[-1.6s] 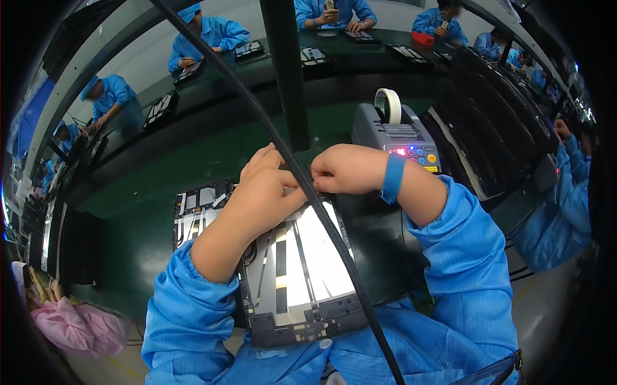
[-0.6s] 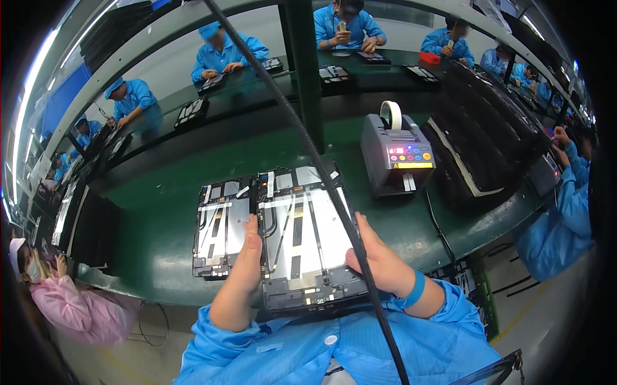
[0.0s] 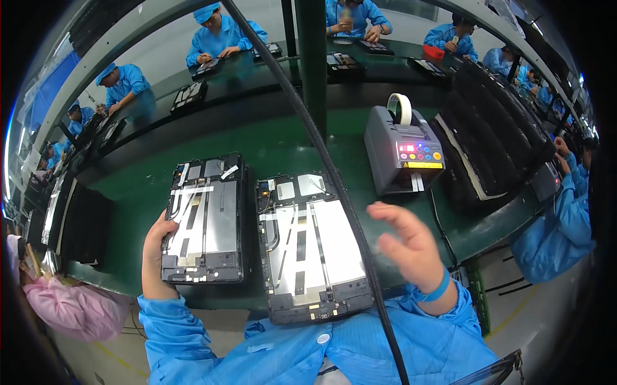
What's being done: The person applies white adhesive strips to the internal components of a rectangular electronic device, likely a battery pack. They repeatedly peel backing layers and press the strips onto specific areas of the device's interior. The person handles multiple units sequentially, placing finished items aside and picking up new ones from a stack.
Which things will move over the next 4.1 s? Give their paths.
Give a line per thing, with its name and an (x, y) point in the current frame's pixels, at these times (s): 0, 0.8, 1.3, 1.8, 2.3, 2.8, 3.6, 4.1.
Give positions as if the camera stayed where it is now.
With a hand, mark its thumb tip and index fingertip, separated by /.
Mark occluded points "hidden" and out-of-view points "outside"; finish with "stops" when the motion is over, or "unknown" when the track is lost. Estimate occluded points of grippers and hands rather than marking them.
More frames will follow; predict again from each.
black and silver tablet assembly: (204, 219) (212, 221) (215, 220) (213, 205) (207, 193) stops
white adhesive strip: (229, 172) (239, 174) (236, 173) (233, 168) (228, 154) stops
left hand: (175, 225)/(186, 201) (187, 221)/(190, 202) (191, 229)/(177, 202) (223, 277)/(235, 232) (223, 250)/(226, 211) (218, 251)/(220, 215) (252, 249)/(259, 229) (257, 246)/(269, 223)
right hand: (377, 243)/(374, 213) (421, 216)/(417, 208) (421, 222)/(419, 214) (430, 195)/(429, 192) (430, 191)/(422, 194) (431, 189)/(423, 193) (435, 172)/(421, 186) (426, 173)/(419, 180)

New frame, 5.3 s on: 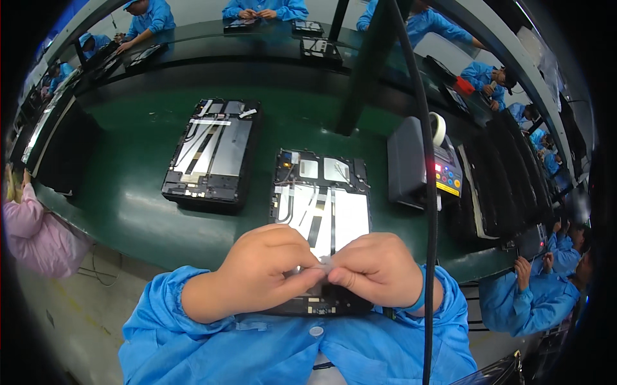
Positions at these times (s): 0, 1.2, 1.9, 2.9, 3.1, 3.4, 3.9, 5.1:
white adhesive strip: (316, 267) (270, 150) (296, 179) (298, 171) (298, 171) (296, 162) stops
white adhesive strip: (326, 261) (279, 137) (289, 160) (301, 151) (302, 152) (296, 131) (300, 169) (402, 168)
left hand: (315, 275)/(313, 262) (279, 207)/(279, 188) (285, 202)/(289, 184) (285, 203)/(289, 186) (285, 202)/(288, 186) (284, 202)/(288, 185) (284, 205)/(288, 185) (357, 202)/(372, 185)
right hand: (331, 275)/(325, 268) (293, 169)/(290, 152) (306, 174)/(305, 168) (306, 165)/(313, 171) (305, 167)/(315, 172) (312, 165)/(303, 150) (319, 190)/(299, 174) (394, 187)/(391, 178)

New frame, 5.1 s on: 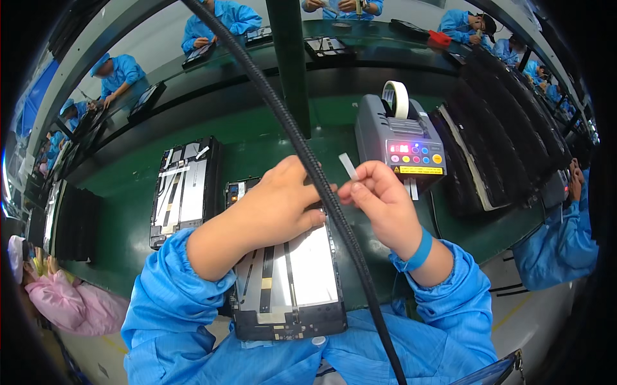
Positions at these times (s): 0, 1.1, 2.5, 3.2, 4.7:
black and silver tablet assembly: (284, 255) (284, 255) (284, 255) (284, 255) (189, 187)
white adhesive strip: (241, 190) hidden hidden hidden (168, 146)
white adhesive strip: (348, 167) (317, 149) (337, 191) (336, 182) (216, 143)
left hand: (315, 215)/(328, 192) (296, 230)/(306, 190) (300, 213)/(306, 189) (311, 198)/(308, 193) (158, 195)/(155, 171)
right hand: (351, 188)/(349, 178) (314, 189)/(313, 158) (322, 189)/(329, 187) (323, 189)/(335, 189) (316, 301)/(313, 245)

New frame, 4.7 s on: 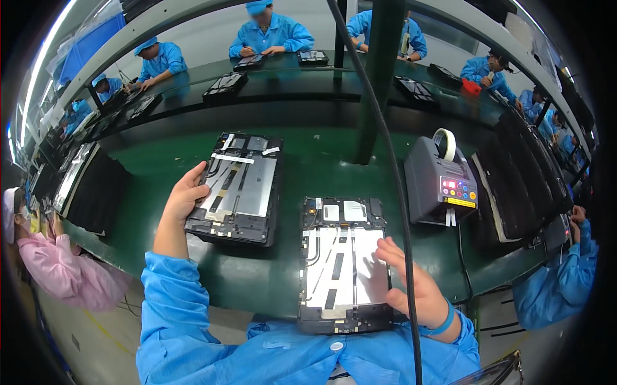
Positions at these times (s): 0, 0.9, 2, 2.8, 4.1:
white adhesive strip: (448, 218) (448, 218) (350, 297) (420, 233) (328, 216)
white adhesive strip: (453, 218) (453, 218) (353, 287) (403, 219) (329, 208)
left hand: (206, 188)/(204, 164) (242, 235)/(247, 204) (344, 305)/(344, 293) (326, 285)/(305, 244) (324, 269)/(325, 239)
right hand: (382, 298)/(378, 252) (452, 237)/(448, 232) (360, 300)/(362, 286) (389, 267)/(402, 223) (340, 227)/(335, 215)

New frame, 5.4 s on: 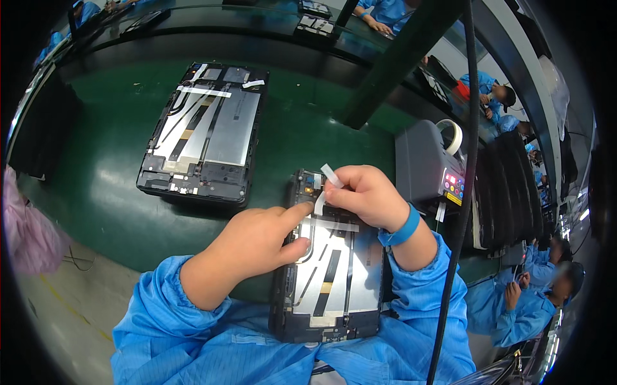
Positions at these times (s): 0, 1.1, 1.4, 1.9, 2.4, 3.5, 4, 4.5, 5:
white adhesive strip: (320, 202) (316, 187) stops
white adhesive strip: (331, 175) (328, 188) (340, 222) (362, 291) (420, 204) (388, 176) (370, 213) stops
left hand: (304, 243)/(304, 208) (298, 245)/(305, 207) (298, 246)/(305, 203) (347, 298)/(350, 289) (369, 232)/(383, 211) (355, 232)/(366, 208) (360, 216)/(360, 208) (362, 214)/(357, 206) (299, 307)/(273, 240)
right hand: (321, 195)/(325, 200) (337, 206)/(318, 191) (326, 237)/(317, 203) (364, 292)/(367, 271) (411, 225)/(410, 213) (380, 202)/(386, 186) (373, 211)/(376, 210) (370, 207)/(378, 210) (375, 295)/(385, 251)

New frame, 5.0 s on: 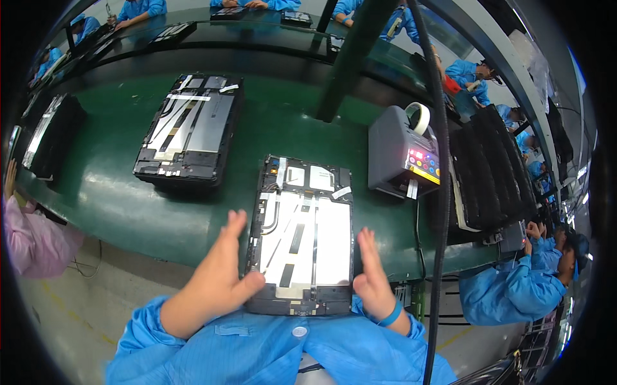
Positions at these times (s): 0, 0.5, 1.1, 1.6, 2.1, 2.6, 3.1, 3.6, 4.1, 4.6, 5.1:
black and silver tablet assembly: (303, 234) (226, 123) (190, 117) stops
white adhesive strip: (281, 171) (222, 45) (187, 71) stops
white adhesive strip: (341, 193) (297, 62) (232, 78) stops
white adhesive strip: (410, 189) (410, 189) (410, 189) (410, 189) (410, 187) (304, 256) (324, 231) (261, 163) (283, 164) (286, 189) (283, 185)
white adhesive strip: (415, 190) (415, 190) (415, 190) (415, 190) (416, 187) (316, 247) (312, 213) (271, 156) (290, 150) (284, 172) (288, 170)
left hand: (269, 279)/(246, 216) (136, 160)/(180, 102) (139, 186)/(145, 154) (276, 271)/(258, 221) (273, 266)/(274, 229) (292, 264)/(291, 258) (270, 227)/(271, 211) (268, 209)/(272, 195) (266, 207)/(275, 188) (266, 207)/(281, 190) (267, 210)/(277, 194)
right hand: (350, 273)/(361, 232) (267, 172)/(304, 117) (337, 177)/(337, 141) (423, 192)/(408, 196) (408, 194)/(398, 201) (309, 267)/(310, 256) (307, 234)/(315, 229) (285, 182)/(276, 167) (292, 186)/(296, 170) (295, 184)/(294, 179) (290, 190)/(293, 180)

